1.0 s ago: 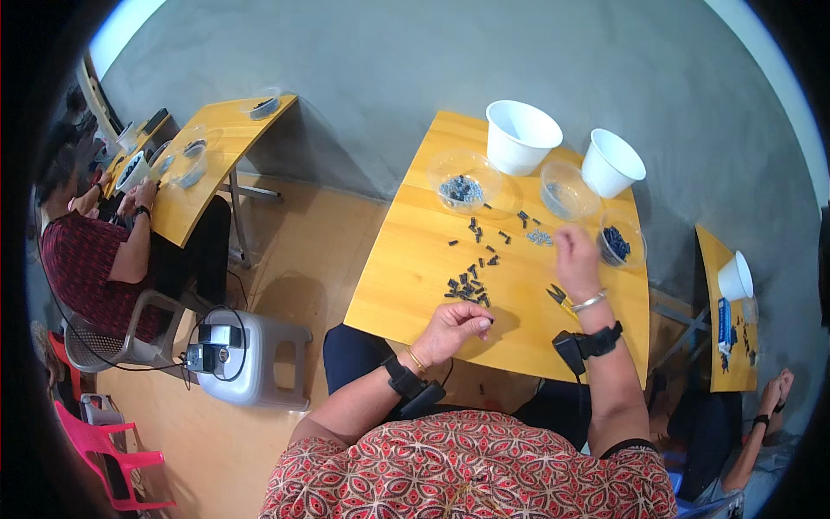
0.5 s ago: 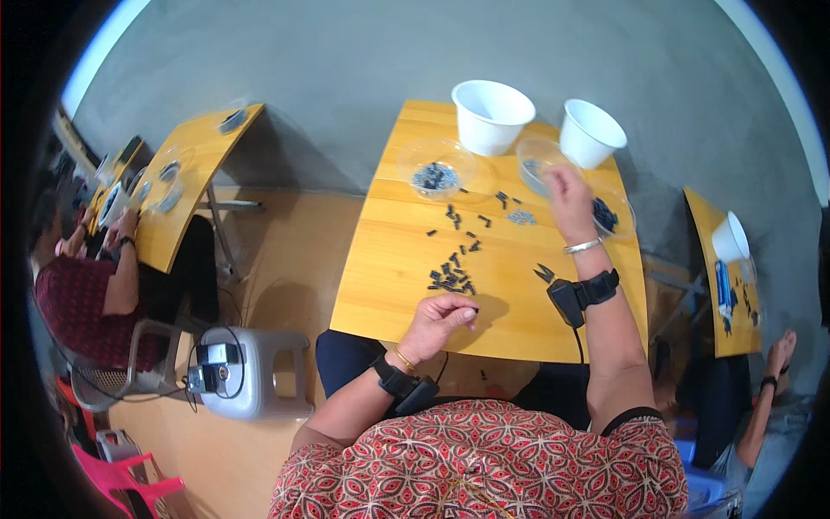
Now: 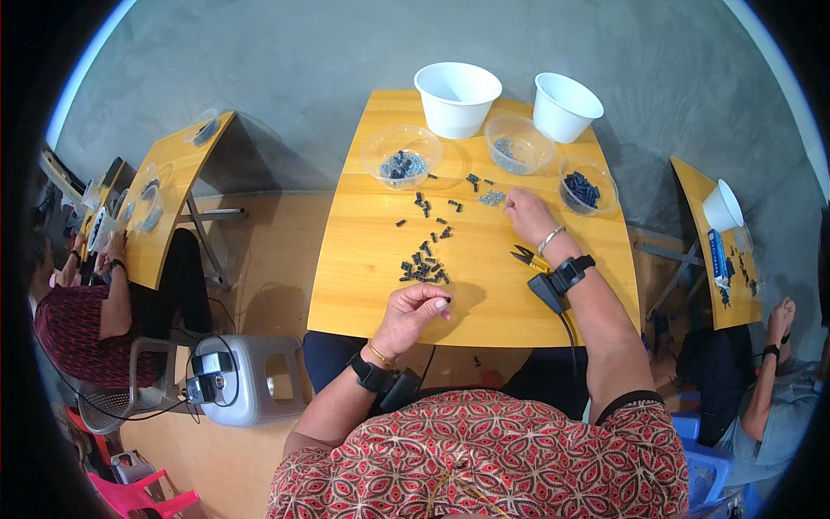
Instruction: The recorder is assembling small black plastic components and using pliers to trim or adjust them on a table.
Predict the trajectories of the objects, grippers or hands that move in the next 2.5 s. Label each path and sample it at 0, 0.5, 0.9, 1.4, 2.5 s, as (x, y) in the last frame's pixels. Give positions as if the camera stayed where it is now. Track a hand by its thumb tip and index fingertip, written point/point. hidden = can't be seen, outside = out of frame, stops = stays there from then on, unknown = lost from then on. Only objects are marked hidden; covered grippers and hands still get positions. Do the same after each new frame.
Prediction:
small black plastic component: (447, 300) (447, 296) (450, 296) (450, 296) (426, 299)
yellow-handled pliers: (533, 261) (533, 261) (548, 245) (560, 248) (560, 248)
tiny grey part: hidden (506, 213) (506, 213) hidden (464, 297)
left hand: (441, 303)/(447, 301) (441, 302)/(447, 299) (443, 302)/(449, 299) (443, 300)/(449, 298) (410, 308)/(423, 295)
right hand: (507, 211)/(509, 207) (513, 212)/(511, 206) (538, 250)/(541, 241) (486, 228)/(489, 226) (466, 306)/(466, 297)

